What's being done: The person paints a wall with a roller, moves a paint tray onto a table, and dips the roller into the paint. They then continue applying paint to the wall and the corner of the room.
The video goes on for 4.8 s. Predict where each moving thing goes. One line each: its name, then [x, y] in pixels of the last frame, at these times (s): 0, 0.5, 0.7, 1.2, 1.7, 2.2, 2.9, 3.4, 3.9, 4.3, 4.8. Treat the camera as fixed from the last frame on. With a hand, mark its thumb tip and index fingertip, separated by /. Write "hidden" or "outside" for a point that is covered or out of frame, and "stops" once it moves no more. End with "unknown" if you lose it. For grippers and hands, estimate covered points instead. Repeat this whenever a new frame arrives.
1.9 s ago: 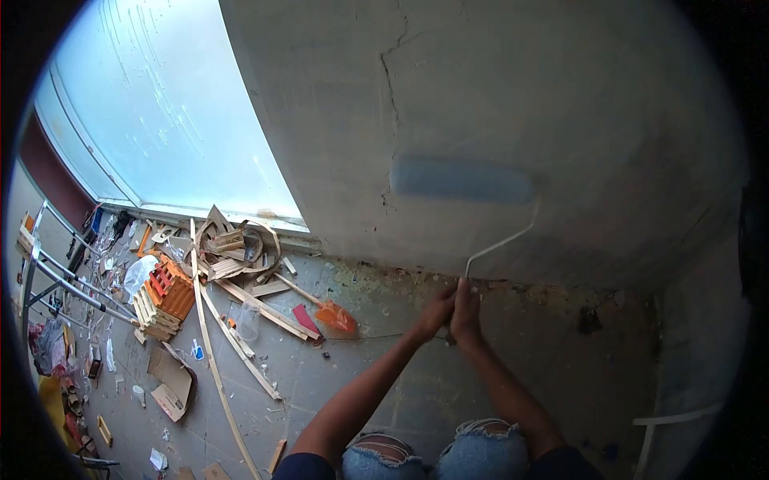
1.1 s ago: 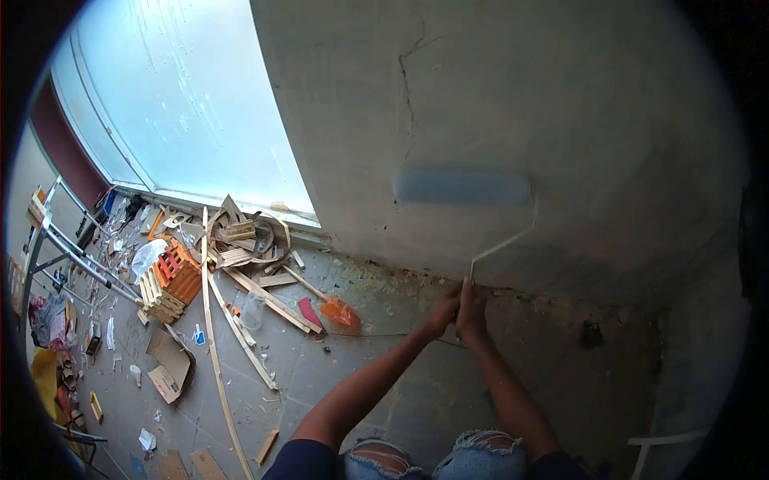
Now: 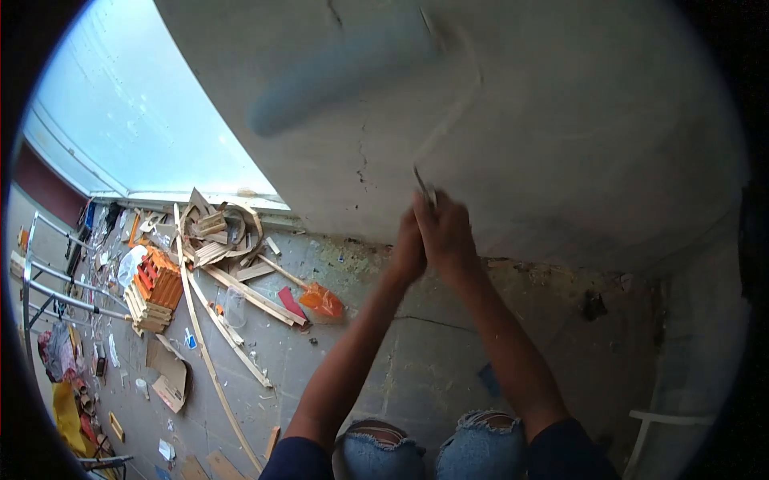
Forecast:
blue paint roller: [346, 72] [481, 248] [524, 243] [659, 61] [534, 236] [551, 232] [557, 241] [545, 224] [540, 230] [533, 229] [522, 246]
left hand: [436, 213]/[445, 214] [493, 351]/[493, 348] [527, 344]/[527, 343] [650, 221]/[644, 214] [541, 327]/[537, 323] [533, 337]/[542, 339] [528, 334]/[535, 336] [518, 331]/[526, 332] [507, 329]/[514, 330] stops
right hand: [418, 197]/[430, 211] [493, 340]/[481, 353] [530, 334]/[513, 343] [673, 204]/[652, 226] [541, 314]/[528, 319] [541, 324]/[532, 330] [546, 326]/[544, 309] [521, 333]/[519, 309] [527, 335]/[520, 318] [507, 332]/[502, 312] [502, 330]/[500, 316]

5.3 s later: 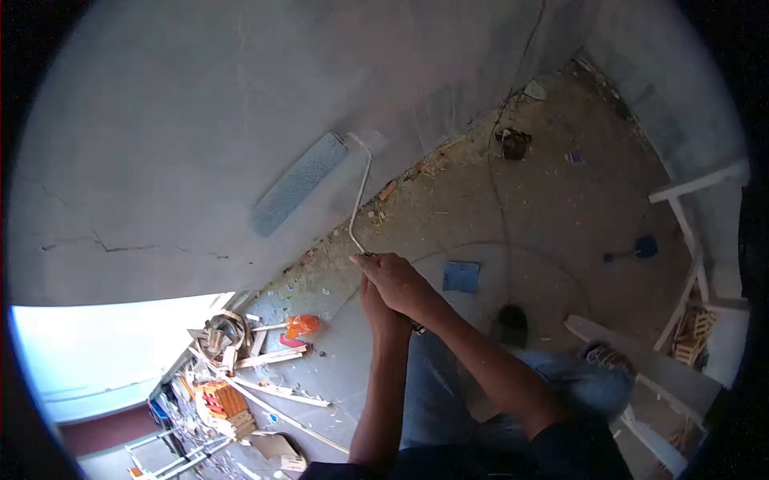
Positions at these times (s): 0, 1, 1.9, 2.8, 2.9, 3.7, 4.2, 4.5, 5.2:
blue paint roller: [298, 184] [333, 197] [318, 233] [287, 258] [282, 260] [332, 228] [332, 216] [348, 208] [372, 202]
left hand: [380, 269]/[393, 261] [372, 248]/[388, 246] [353, 251]/[357, 255] [318, 264]/[325, 269] [314, 274]/[320, 278] [382, 275]/[395, 271] [384, 218]/[388, 230] [378, 235]/[384, 244] [377, 233]/[380, 241]
right hand: [359, 263]/[362, 261] [355, 242]/[367, 257] [335, 241]/[336, 247] [299, 268]/[298, 277] [300, 269]/[300, 278] [381, 283]/[403, 278] [376, 247]/[383, 248] [369, 260]/[375, 260] [373, 233]/[374, 243]

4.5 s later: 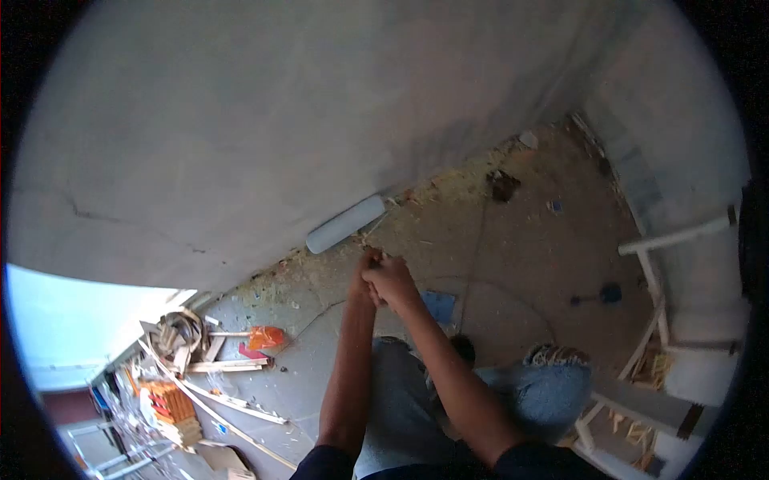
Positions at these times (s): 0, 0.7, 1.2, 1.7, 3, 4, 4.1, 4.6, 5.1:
blue paint roller: [346, 223] [371, 221] [347, 219] [337, 236] [287, 246] [398, 162] [403, 182] [406, 187] [398, 193]
left hand: [368, 255]/[373, 265] [367, 253]/[370, 261] [363, 264]/[362, 276] [345, 271]/[349, 276] [365, 326]/[370, 340] [464, 226]/[467, 239] [451, 225]/[450, 233] [436, 213]/[443, 222] [419, 223]/[424, 230]
right hand: [367, 280]/[371, 280] [374, 252]/[371, 263] [362, 292]/[366, 291] [333, 280]/[335, 278] [365, 382]/[360, 355] [464, 267]/[461, 257] [436, 251]/[437, 242] [426, 238]/[428, 238] [424, 237]/[428, 233]

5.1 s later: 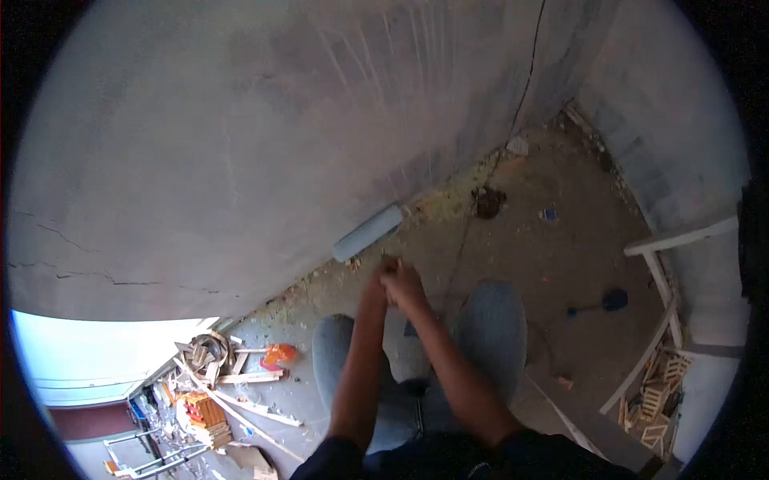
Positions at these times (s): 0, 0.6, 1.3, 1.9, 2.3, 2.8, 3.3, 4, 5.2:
blue paint roller: [368, 233] [368, 229] [345, 212] [335, 218] [317, 217] [211, 145] [314, 216] [321, 204] [302, 197]
left hand: [393, 256]/[398, 262] [397, 257]/[398, 266] [393, 272]/[389, 288] [396, 278]/[392, 294] [387, 272]/[391, 284] [362, 281]/[367, 315] [374, 284]/[388, 305] [415, 328]/[430, 343] [375, 297]/[376, 306]
right hand: [388, 274]/[394, 269] [385, 282]/[390, 273] [387, 313]/[395, 290] [390, 317]/[397, 293] [377, 326]/[384, 312] [361, 354]/[369, 318] [382, 329]/[392, 307] [414, 351]/[421, 330] [376, 326]/[381, 302]

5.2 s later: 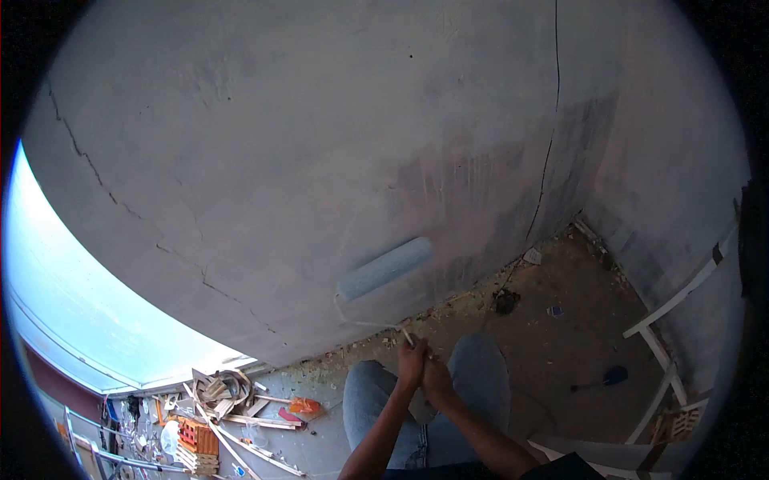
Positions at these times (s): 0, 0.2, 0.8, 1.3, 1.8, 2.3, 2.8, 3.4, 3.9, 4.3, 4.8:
blue paint roller: [386, 268] [366, 262] [376, 274] [384, 255] [348, 167] [380, 181] [414, 237] [429, 258] [434, 243] [432, 141] [450, 200]
left hand: [425, 338]/[424, 346] [403, 334]/[401, 343] [405, 338]/[403, 343] [398, 324]/[411, 332] [374, 260]/[390, 275] [400, 259]/[413, 274] [436, 296]/[447, 308] [446, 308]/[447, 316] [449, 299]/[450, 311] [460, 221]/[463, 239] [471, 267]/[471, 281]
right hand: [418, 366]/[424, 350] [398, 362]/[401, 347] [396, 366]/[398, 354] [410, 342]/[409, 329] [388, 291]/[386, 273] [408, 293]/[408, 272] [442, 316]/[439, 301] [445, 324]/[445, 321] [447, 321]/[448, 320] [460, 251]/[461, 250] [469, 293]/[472, 292]

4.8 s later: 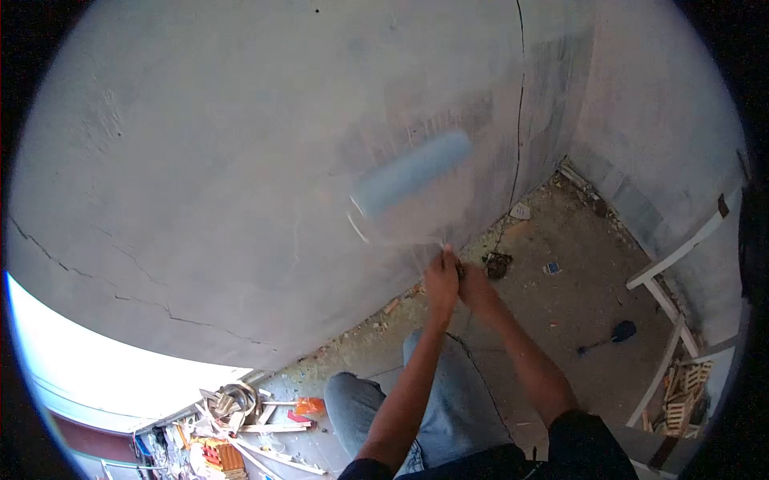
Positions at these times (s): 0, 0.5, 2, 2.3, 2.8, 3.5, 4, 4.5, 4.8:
blue paint roller: [412, 172] [430, 210] [385, 159] [387, 155] [372, 122] [406, 192] [376, 100] [368, 107] [376, 138]
left hand: [447, 249]/[451, 263] [463, 273]/[459, 279] [427, 247]/[433, 257] [430, 247]/[433, 258] [418, 223]/[434, 244] [439, 265]/[449, 281] [430, 202]/[442, 221] [429, 199]/[444, 219] [413, 227]/[427, 248]
right hand: [451, 277]/[455, 274] [459, 292]/[463, 293] [430, 267]/[438, 268] [434, 270]/[439, 274] [444, 263]/[437, 275] [452, 292]/[458, 312] [450, 241]/[460, 260] [452, 234]/[467, 259] [426, 258]/[439, 285]

